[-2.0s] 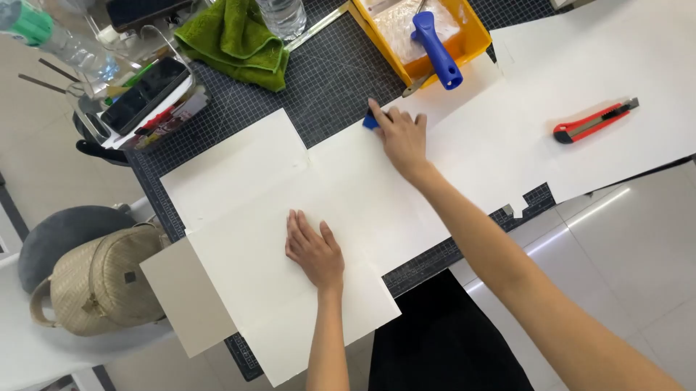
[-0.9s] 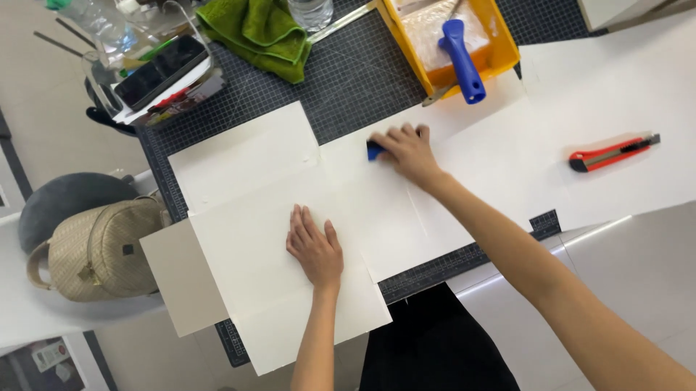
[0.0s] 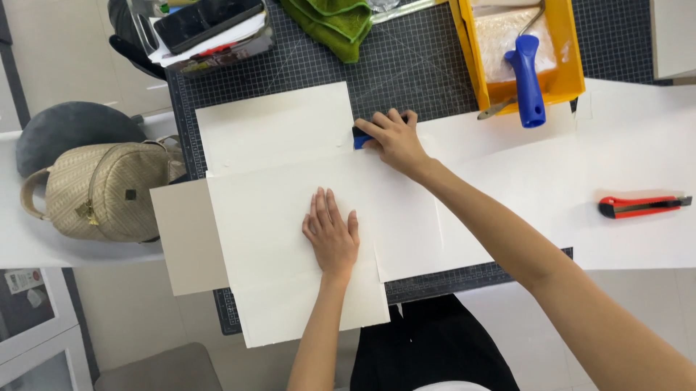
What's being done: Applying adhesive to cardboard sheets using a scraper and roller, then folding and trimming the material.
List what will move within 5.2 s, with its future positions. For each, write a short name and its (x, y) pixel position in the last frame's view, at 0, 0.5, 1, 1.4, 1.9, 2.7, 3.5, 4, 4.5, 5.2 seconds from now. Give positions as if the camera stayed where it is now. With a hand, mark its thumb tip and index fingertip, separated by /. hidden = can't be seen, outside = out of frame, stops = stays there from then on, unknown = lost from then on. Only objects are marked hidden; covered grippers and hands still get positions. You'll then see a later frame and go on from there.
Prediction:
blue plastic scraper: (362, 136) (448, 256) (419, 260) (393, 260) (419, 223) (421, 230) (381, 230) (423, 206) (382, 173) (372, 141)
right hand: (366, 143)/(355, 122) (447, 271)/(429, 261) (417, 272)/(400, 262) (412, 264)/(396, 256) (413, 233)/(434, 216) (413, 236)/(438, 218) (377, 237)/(394, 215) (420, 217)/(441, 196) (379, 186)/(393, 159) (374, 155)/(387, 124)

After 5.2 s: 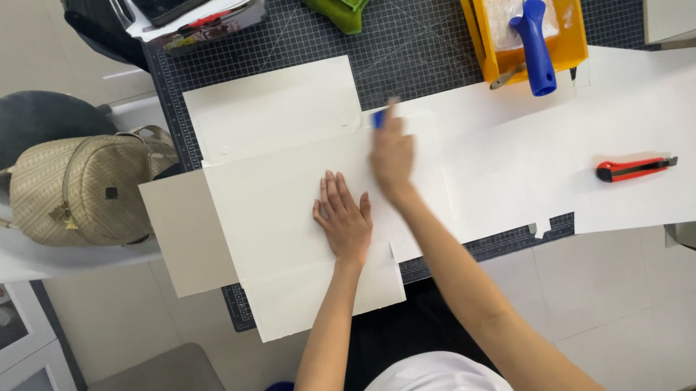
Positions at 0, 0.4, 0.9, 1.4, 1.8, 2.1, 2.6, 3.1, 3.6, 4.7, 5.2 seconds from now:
blue plastic scraper: (380, 119) (373, 120) (392, 178) (375, 129) (370, 112) (397, 229) (396, 187) (404, 225) (376, 148) (408, 159) (413, 169)
right hand: (381, 135)/(395, 101) (371, 135)/(386, 101) (400, 184)/(384, 177) (382, 135)/(369, 119) (380, 123)/(368, 102) (403, 234)/(387, 228) (397, 189)/(387, 184) (407, 225)/(397, 225) (383, 148)/(370, 142) (418, 161)/(406, 153) (419, 173)/(409, 159)

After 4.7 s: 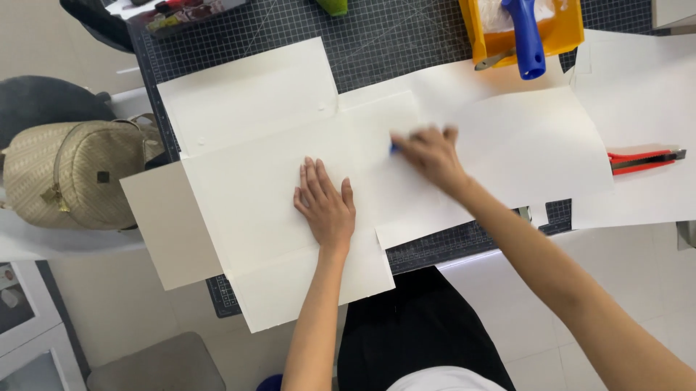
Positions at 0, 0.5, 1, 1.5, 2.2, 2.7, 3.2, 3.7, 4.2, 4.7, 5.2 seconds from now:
blue plastic scraper: (396, 147) (403, 158) (417, 185) (497, 233) (530, 136) stops
cross-shaped cardboard box blank: (281, 190) (281, 190) (281, 190) (264, 191) (220, 204) (224, 212) (235, 258) outside (214, 186) (241, 153) (222, 202)
white paper sheet: (511, 141) (511, 141) (511, 141) (479, 188) (442, 220) (458, 229) (489, 257) (568, 274) (453, 165) (459, 157) (450, 168)
red utility knife: (643, 161) (643, 161) (643, 161) (643, 161) (643, 161) (643, 161) (643, 161) (643, 161) (643, 161) (616, 149) (389, 166)
left hand: (347, 181)/(319, 162) (345, 178)/(318, 160) (317, 277)/(296, 270) (270, 319)/(264, 318) (218, 332)/(225, 325) (227, 364)/(209, 338) (180, 367)/(197, 357) outside (181, 60)/(172, 33) (361, 172)/(362, 143) (361, 165)/(357, 139)
right hand: (406, 148)/(393, 140) (407, 161)/(396, 146) (419, 189)/(411, 170) (484, 233)/(492, 203) (528, 175)/(545, 152) (527, 256)/(534, 235) (557, 273)/(548, 264) (669, 201)/(683, 236) (555, 122)/(562, 113) (615, 144)/(615, 153) (387, 183)/(397, 151)

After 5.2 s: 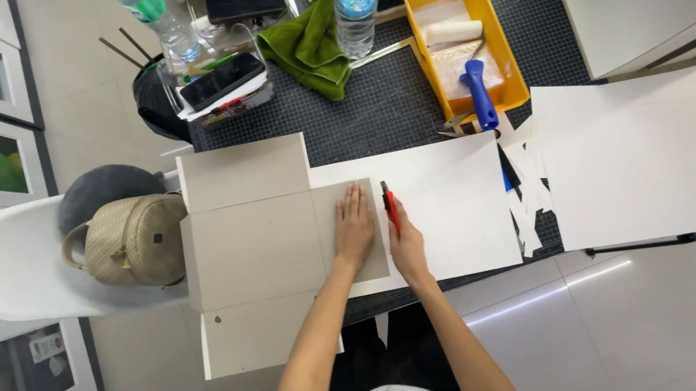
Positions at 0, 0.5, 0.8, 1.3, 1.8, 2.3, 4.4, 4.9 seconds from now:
white paper sheet: (448, 206) (448, 206) (448, 206) (448, 206) (448, 206) (448, 206) (431, 198) (494, 201)
red utility knife: (390, 209) (377, 200) (378, 200) (400, 289) (442, 262) (420, 140) (503, 219) (588, 214)
right hand: (390, 222)/(395, 196) (378, 215)/(375, 192) (383, 221)/(376, 197) (407, 319)/(396, 283) (441, 285)/(445, 264) (428, 112)/(431, 99) (478, 227)/(506, 222) (562, 220)/(582, 214)

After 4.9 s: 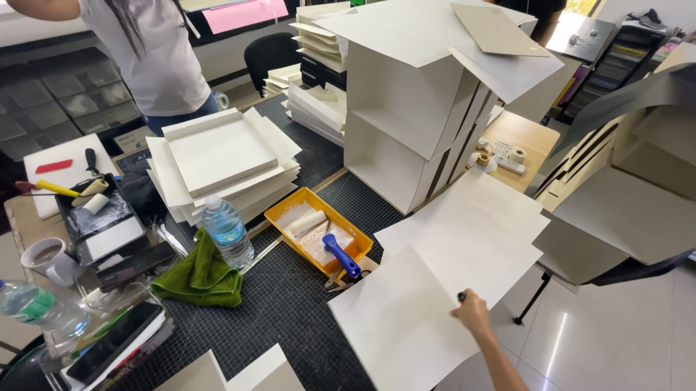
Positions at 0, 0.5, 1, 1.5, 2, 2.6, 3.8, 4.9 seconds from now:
white paper sheet: (402, 323) (421, 311) (414, 311) stops
red utility knife: (462, 298) (431, 299) (434, 318) stops
paint roller with blue handle: (333, 247) (333, 247) (333, 247) (333, 247) (333, 247) (330, 245) (352, 240) (381, 339)
right hand: (450, 312)/(459, 300) (435, 306)/(433, 287) (371, 331)/(372, 311) (340, 347)/(328, 365) (362, 330)/(362, 335) (334, 258)/(332, 238) (361, 248)/(351, 239) (398, 365)/(375, 318)

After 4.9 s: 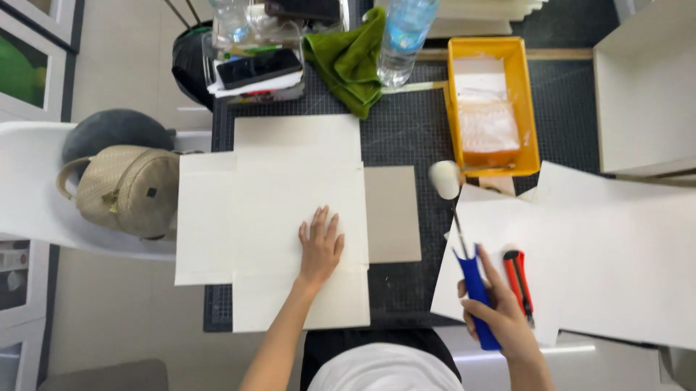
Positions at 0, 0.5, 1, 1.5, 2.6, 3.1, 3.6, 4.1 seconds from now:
paint roller with blue handle: (469, 267) (412, 282) (407, 285) (402, 272) (395, 214) (399, 211) (409, 225) (416, 276)
left hand: (343, 233)/(339, 215) (376, 262)/(362, 222) (346, 196)/(365, 181) (352, 169)/(362, 156) stops
right hand: (463, 299)/(479, 244) (412, 303)/(424, 268) (406, 310)/(418, 278) (402, 300)/(408, 269) (395, 236)/(398, 213) (402, 241)/(406, 215) (410, 243)/(415, 217) (417, 307)/(421, 272)

